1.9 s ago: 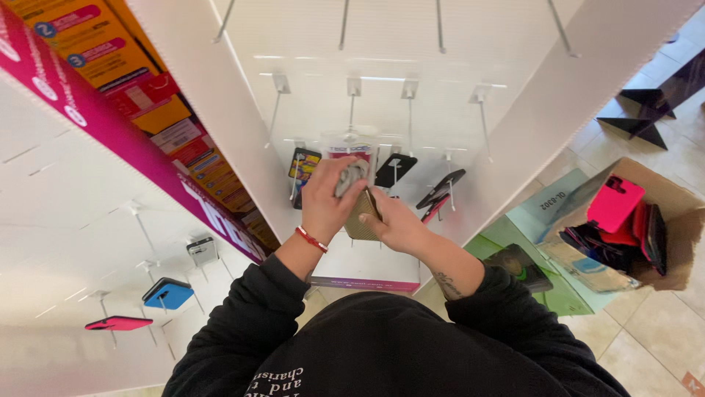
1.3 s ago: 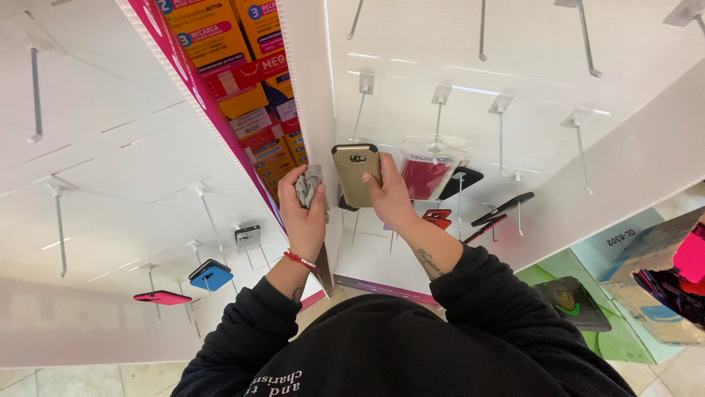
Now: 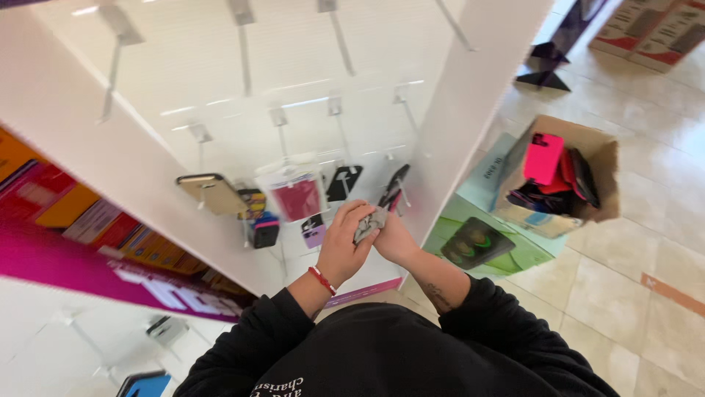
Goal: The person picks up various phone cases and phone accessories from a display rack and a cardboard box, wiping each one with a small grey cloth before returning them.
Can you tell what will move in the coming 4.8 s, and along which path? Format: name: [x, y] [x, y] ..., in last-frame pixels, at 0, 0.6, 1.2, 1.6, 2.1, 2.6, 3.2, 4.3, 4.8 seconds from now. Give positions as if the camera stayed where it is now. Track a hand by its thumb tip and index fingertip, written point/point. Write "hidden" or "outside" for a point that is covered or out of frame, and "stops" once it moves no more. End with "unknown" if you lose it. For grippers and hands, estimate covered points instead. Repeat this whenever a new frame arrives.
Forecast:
small grey cloth: [370, 224] [522, 213] [529, 193] [547, 166] [612, 149] [594, 143] [553, 163] [277, 213] [191, 263]
plain gold phone case: [583, 176] [583, 176] [583, 171] [583, 166] [604, 184] [587, 188] [563, 180] [317, 223] [217, 220]
left hand: [378, 229]/[373, 208] [531, 219]/[538, 207] [532, 199]/[534, 189] [553, 176]/[551, 157] [614, 162]/[637, 144] [607, 166]/[615, 139] [571, 177]/[554, 161] [285, 210]/[284, 203] [195, 258]/[189, 247]
right hand: [366, 229]/[359, 223] [530, 225]/[529, 207] [565, 195]/[572, 188] [624, 179]/[615, 179] [614, 196]/[593, 188] [602, 199]/[583, 190] [556, 188]/[549, 189] [324, 230]/[336, 230] [242, 211]/[239, 189]

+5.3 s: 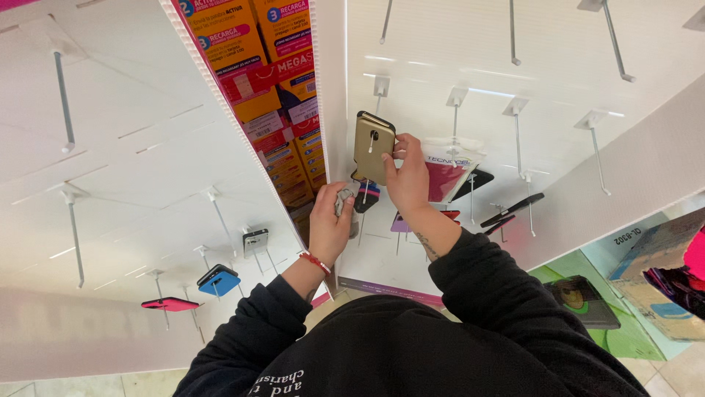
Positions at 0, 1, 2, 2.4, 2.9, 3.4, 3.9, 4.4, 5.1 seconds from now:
small grey cloth: [344, 201] [491, 237] [704, 292] outside outside outside outside [663, 210] [385, 167]
hot pink phone case: outside outside outside outside outside outside [685, 267] [671, 217] [416, 137]
left hand: [350, 201]/[350, 191] [511, 241]/[520, 228] [702, 295]/outside outside outside outside outside [674, 236]/[694, 199] [401, 168]/[378, 149]
right hand: [385, 155]/[398, 138] [480, 242]/[472, 236] outside outside outside outside [662, 272]/[663, 270] [683, 243]/[667, 217] [447, 143]/[433, 135]

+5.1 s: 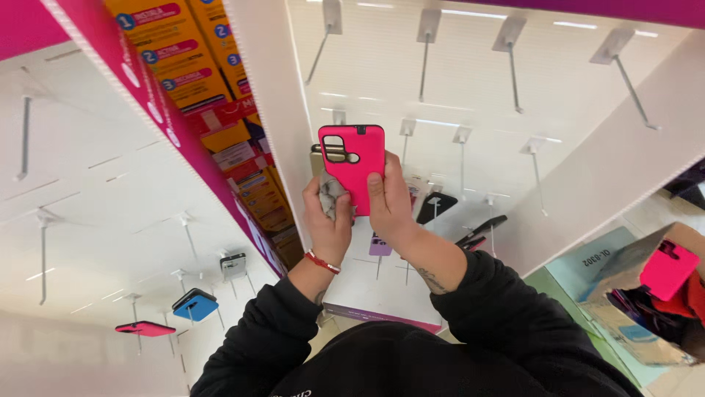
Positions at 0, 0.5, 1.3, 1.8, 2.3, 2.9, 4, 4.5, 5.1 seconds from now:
small grey cloth: [331, 195] [302, 208] [358, 205] [507, 249] [619, 296] [609, 295] outside outside outside
hot pink phone case: [352, 168] [330, 107] [323, 102] [323, 102] hidden hidden hidden hidden hidden
hot pink phone case: [669, 268] [669, 268] [669, 268] [669, 268] [669, 268] [651, 264] outside outside outside
left hand: [344, 196]/[326, 178] [309, 210]/[300, 190] [367, 215]/[364, 194] [512, 261]/[525, 231] [622, 306]/[632, 289] [611, 302]/[613, 273] outside outside outside
right hand: [378, 173]/[371, 166] [345, 111]/[338, 100] [382, 188]/[385, 163] [525, 255]/[519, 240] [648, 319]/[649, 303] [632, 282]/[652, 282] [686, 309]/outside [695, 327]/outside [696, 328]/outside

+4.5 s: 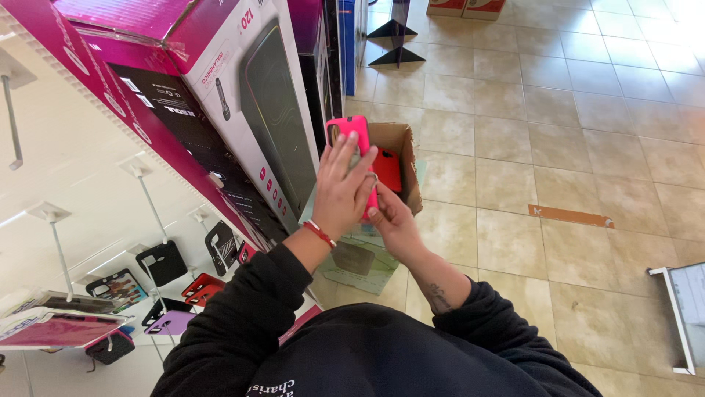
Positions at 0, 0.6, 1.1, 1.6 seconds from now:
small grey cloth: [358, 165] [315, 156] [258, 178] [238, 213]
hot pink phone case: [352, 165] [346, 180] [313, 192] [280, 202]
left hand: [369, 172]/[373, 144] [333, 153]/[326, 155] [311, 171]/[302, 171] [297, 212]/[285, 198]
right hand: [368, 210]/[371, 181] [366, 213]/[368, 186] [344, 215]/[342, 188] [317, 222]/[309, 201]

